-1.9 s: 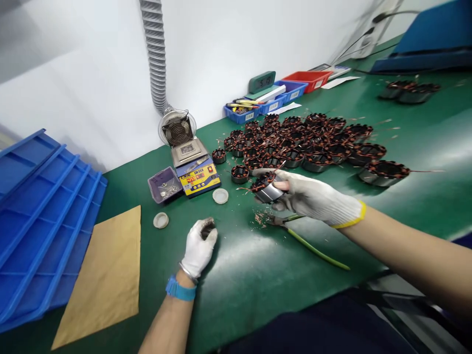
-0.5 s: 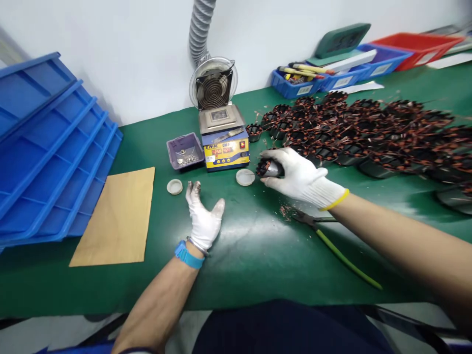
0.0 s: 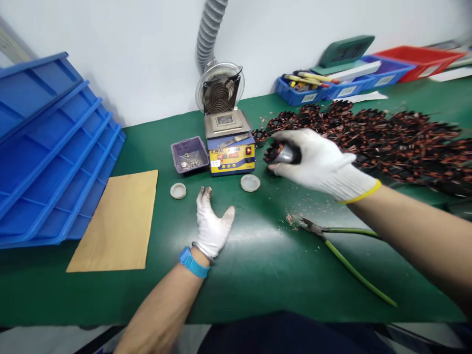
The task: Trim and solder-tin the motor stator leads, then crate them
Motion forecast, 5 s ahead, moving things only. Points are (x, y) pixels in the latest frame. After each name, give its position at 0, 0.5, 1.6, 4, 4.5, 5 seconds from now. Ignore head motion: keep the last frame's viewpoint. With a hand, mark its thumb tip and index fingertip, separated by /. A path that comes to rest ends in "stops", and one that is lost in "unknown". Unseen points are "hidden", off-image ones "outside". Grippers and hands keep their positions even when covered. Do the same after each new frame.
copper-wound motor stator: (282, 153) (237, 102) (302, 170) hidden hidden hidden
copper-wound motor stator: outside outside outside outside outside (330, 243)
left hand: (229, 207)/(209, 188) (230, 207)/(212, 189) (231, 208)/(217, 193) (283, 247)/(270, 222) (289, 258)/(281, 228) unknown
right hand: (267, 163)/(267, 137) (229, 115)/(234, 101) (291, 189)/(296, 153) unknown

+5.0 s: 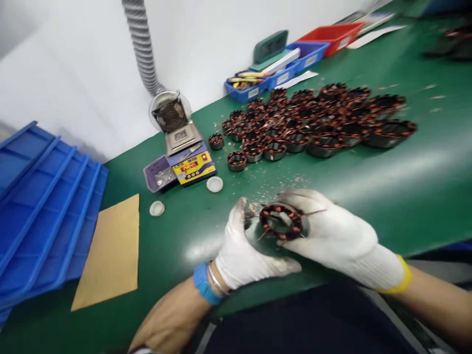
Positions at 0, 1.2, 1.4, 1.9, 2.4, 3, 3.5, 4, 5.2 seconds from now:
copper-wound motor stator: (283, 222) (229, 182) (230, 178) (228, 175) (232, 172) (215, 174) (176, 115) (171, 121) hidden
right hand: (282, 228)/(277, 198) (228, 193)/(230, 179) (228, 190)/(231, 174) (226, 185)/(227, 165) (229, 182)/(228, 159) (212, 176)/(216, 178) (176, 122)/(181, 119) (175, 130)/(177, 131) unknown

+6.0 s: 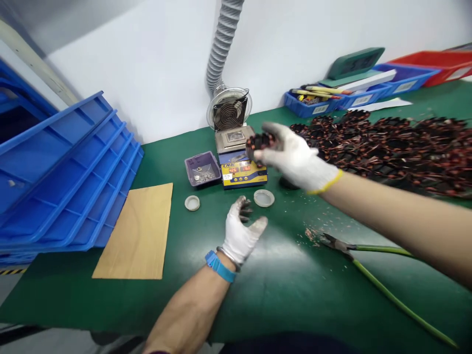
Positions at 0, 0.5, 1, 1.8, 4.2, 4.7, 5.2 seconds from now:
copper-wound motor stator: (257, 140) (279, 238) (288, 254) (339, 268) hidden hidden outside
left hand: (268, 218)/(247, 197) (283, 230)/(269, 220) (299, 257)/(282, 232) (315, 263)/(281, 231) unknown

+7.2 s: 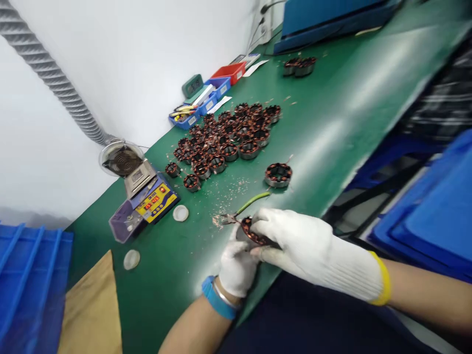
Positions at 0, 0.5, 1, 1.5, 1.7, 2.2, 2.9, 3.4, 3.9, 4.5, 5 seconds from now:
copper-wound motor stator: (278, 176) (278, 176) (278, 176) (271, 179) (245, 224) (214, 234) (185, 205) (183, 201) (184, 205) (173, 202) (160, 191)
left hand: (248, 237)/(253, 225) (262, 251)/(251, 221) (269, 247)/(255, 228) (225, 245)/(215, 230) (255, 255)/(214, 213) (216, 258)/(187, 222) (194, 241)/(168, 224) (192, 240)/(170, 224) (193, 240)/(172, 225) (190, 239)/(175, 226) (190, 238)/(176, 225)

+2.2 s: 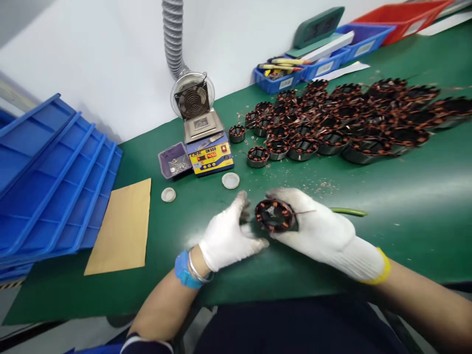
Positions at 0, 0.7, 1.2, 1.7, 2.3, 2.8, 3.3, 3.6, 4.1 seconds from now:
copper-wound motor stator: (276, 217) (244, 173) (246, 168) (244, 172) (235, 164) (231, 146) (187, 105) (187, 109) (199, 94)
left hand: (264, 238)/(242, 190) (234, 210)/(212, 183) (233, 208)/(214, 184) (232, 209)/(216, 185) (230, 206)/(218, 187) (230, 206)/(219, 188) (229, 203)/(220, 187) stops
right hand: (271, 222)/(261, 193) (243, 185)/(249, 174) (241, 179)/(249, 157) (244, 180)/(247, 160) (236, 164)/(240, 169) (228, 146)/(233, 147) (186, 113)/(192, 108) (188, 117)/(193, 117) (198, 109)/(197, 94)

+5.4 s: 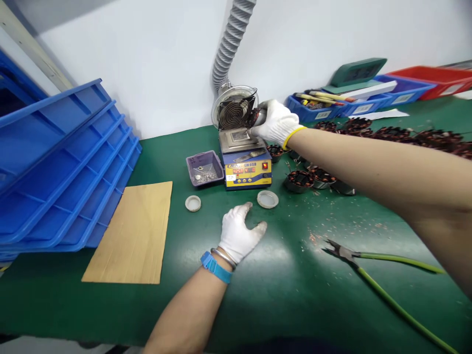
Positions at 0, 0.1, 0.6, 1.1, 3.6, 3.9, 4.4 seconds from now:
copper-wound motor stator: (257, 117) (256, 122) (263, 119) (261, 222) hidden hidden hidden
left hand: (263, 224)/(253, 206) (262, 224)/(253, 205) (264, 224)/(251, 203) (256, 222)/(251, 208) (355, 269)/(318, 245) unknown

